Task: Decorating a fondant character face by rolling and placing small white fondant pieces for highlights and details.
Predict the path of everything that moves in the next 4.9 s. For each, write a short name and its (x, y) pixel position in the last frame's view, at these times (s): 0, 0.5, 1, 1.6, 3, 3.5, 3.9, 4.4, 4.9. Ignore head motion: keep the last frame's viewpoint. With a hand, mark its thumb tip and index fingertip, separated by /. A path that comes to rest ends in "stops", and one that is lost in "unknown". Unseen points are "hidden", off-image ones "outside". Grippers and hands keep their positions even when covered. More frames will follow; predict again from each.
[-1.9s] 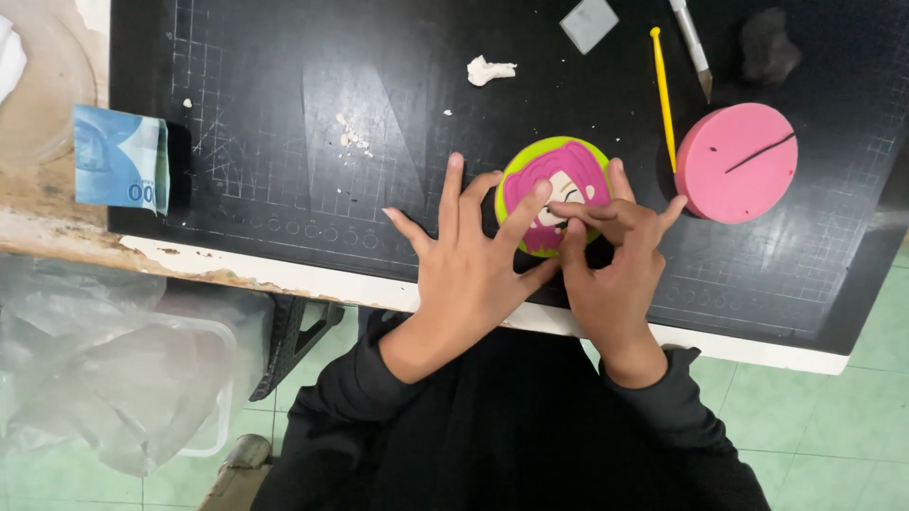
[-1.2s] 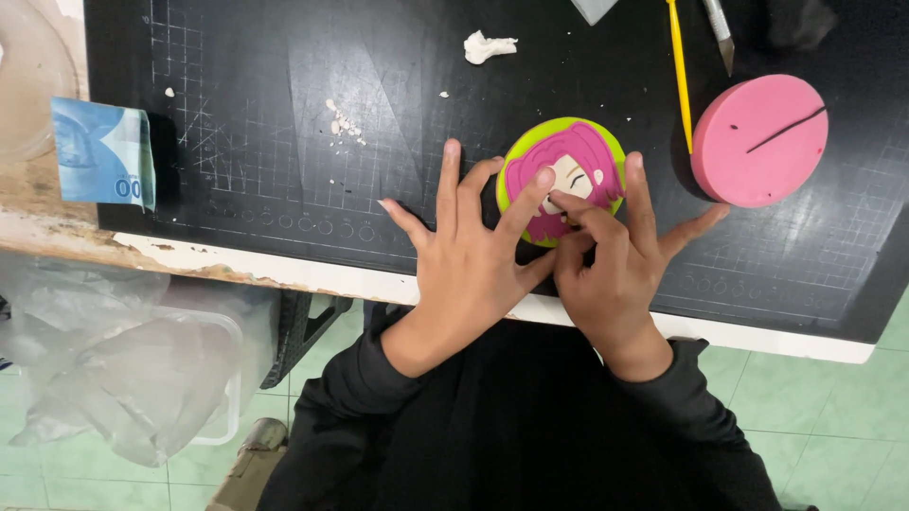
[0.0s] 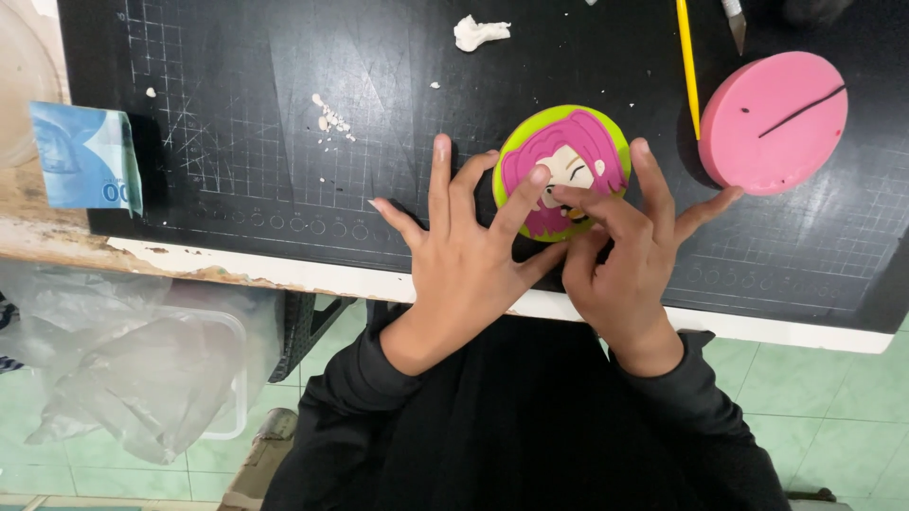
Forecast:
left hand: (572, 245)/(544, 168) (572, 243)/(541, 169) (571, 241)/(538, 171) (573, 244)/(537, 172) (543, 268)/(487, 215) (539, 273)/(486, 219) (537, 271)/(481, 216) stops
right hand: (599, 214)/(569, 193) (598, 213)/(567, 192) (595, 217)/(562, 193) (593, 218)/(558, 193) (570, 235)/(552, 203) (575, 236)/(555, 196) (577, 239)/(553, 201) (575, 241)/(550, 203) (581, 236)/(558, 198)

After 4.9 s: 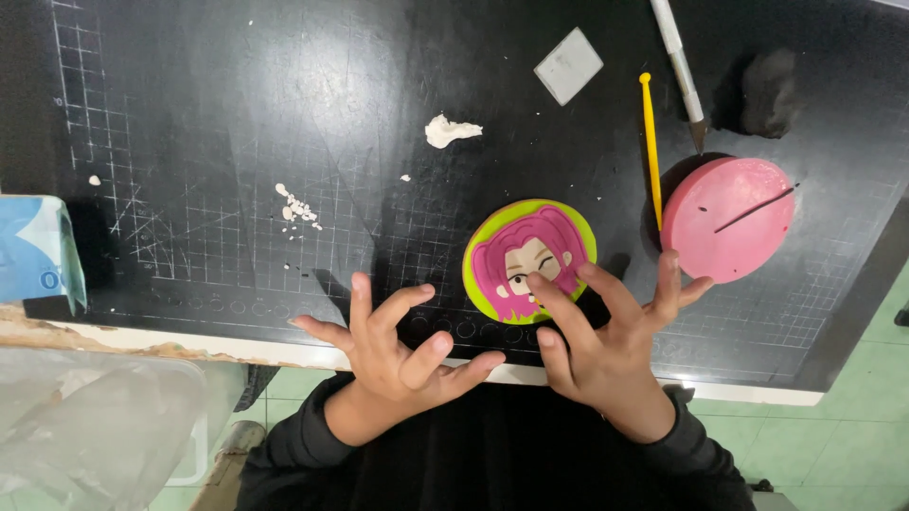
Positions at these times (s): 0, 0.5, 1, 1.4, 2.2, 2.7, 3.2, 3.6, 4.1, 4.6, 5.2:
left hand: (502, 366)/(446, 335) (500, 362)/(441, 334) (483, 340)/(432, 305) (476, 329)/(430, 291) (567, 427)/(566, 412) (563, 426)/(562, 417) (396, 284)/(400, 274) (387, 280)/(364, 293) (464, 290)/(539, 285) (434, 285)/(506, 276) (419, 294)/(491, 276)
right hand: (547, 336)/(526, 287) (540, 338)/(517, 293) (758, 213)/(746, 207) (715, 215)/(718, 217) (577, 421)/(585, 426) (572, 413)/(577, 429) (601, 368)/(623, 369) (609, 364)/(605, 365) (555, 394)/(544, 392) (562, 450)/(530, 424) (565, 452)/(538, 424)

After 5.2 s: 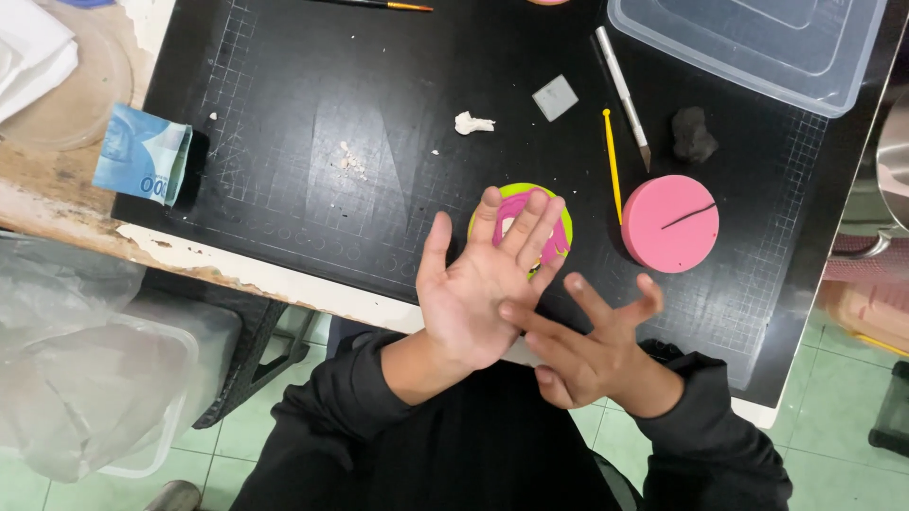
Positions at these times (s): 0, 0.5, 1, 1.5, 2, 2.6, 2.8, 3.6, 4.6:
tiny black fondant piece: hidden hidden hidden (511, 297) hidden hidden hidden (539, 233) (538, 233)
left hand: (442, 216)/(498, 197) (453, 215)/(506, 190) (455, 214)/(511, 190) (467, 211)/(519, 190) (490, 234)/(534, 215) (360, 280)/(368, 235) (362, 279)/(371, 241) (356, 267)/(356, 245) (353, 265)/(349, 242)
right hand: (544, 370)/(524, 329) (548, 376)/(524, 329) (546, 386)/(522, 330) (569, 333)/(548, 289) (525, 301)/(526, 298) (553, 235)/(555, 225) (563, 234)/(550, 221) (582, 251)/(549, 229) (587, 249)/(552, 232)

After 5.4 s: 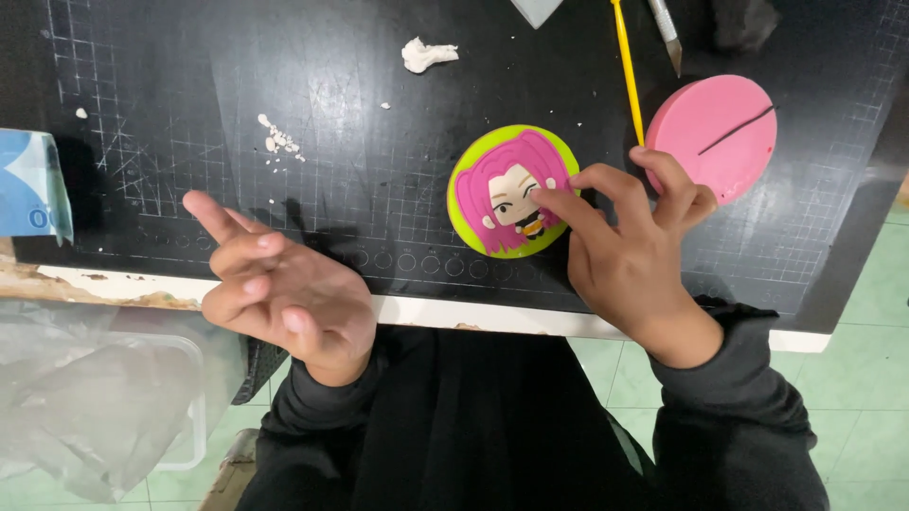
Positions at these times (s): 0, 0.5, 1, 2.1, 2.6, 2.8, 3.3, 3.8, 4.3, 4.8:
left hand: (289, 306)/(268, 285) (286, 308)/(266, 286) (286, 306)/(263, 287) (285, 307)/(262, 285) (287, 300)/(264, 280) (289, 291)/(266, 272) stops
right hand: (599, 201)/(545, 193) (619, 204)/(549, 184) (627, 205)/(542, 188) (634, 211)/(541, 199) (570, 239)/(562, 187) (561, 246)/(554, 189) (568, 246)/(547, 193) (534, 280)/(511, 227) (536, 276)/(512, 221) (546, 266)/(524, 208)

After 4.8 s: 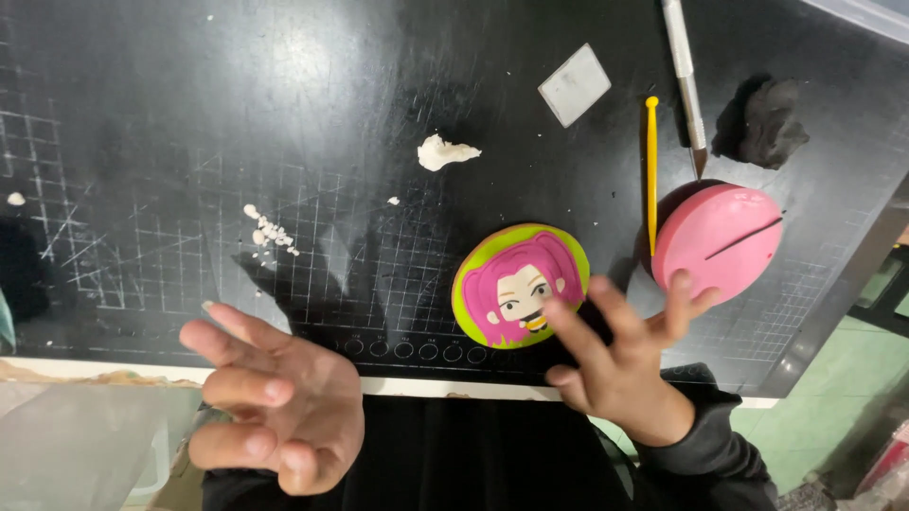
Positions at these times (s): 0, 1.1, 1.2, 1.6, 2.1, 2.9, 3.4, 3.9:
yellow ball-tipped modelling tool: (652, 176) (652, 176) (653, 169) (655, 197) (691, 315) (629, 340) (622, 347) (636, 393)
left hand: (286, 449)/(274, 445) (527, 397)/(497, 313) (540, 397)/(514, 315) (537, 363)/(529, 296) (510, 385)/(491, 292) (506, 395)/(477, 292) stops
right hand: (552, 380)/(531, 305) (660, 224)/(684, 213) (647, 209)/(671, 204) (655, 234)/(656, 186) (647, 305)/(600, 309) (564, 310)/(580, 308) (552, 306)/(568, 312) (556, 324)/(581, 328)

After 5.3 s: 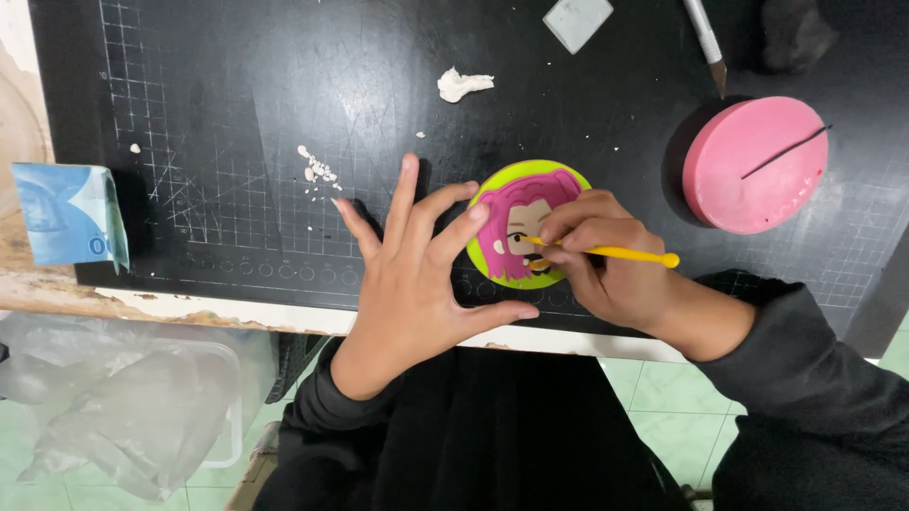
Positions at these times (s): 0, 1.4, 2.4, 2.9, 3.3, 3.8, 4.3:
yellow ball-tipped modelling tool: (604, 251) (828, 403) stops
left hand: (536, 314)/(493, 203) (452, 114)/(453, 55) (472, 96)/(477, 78) (451, 88)/(451, 82) (436, 173)/(433, 103) (427, 223)/(496, 187) (395, 234)/(465, 195)
right hand: (550, 251)/(570, 245) (488, 84)/(477, 73) (503, 84)/(497, 73) (504, 65)/(485, 75) (513, 183)/(505, 169) (504, 369)/(468, 330) (545, 417)/(487, 335)

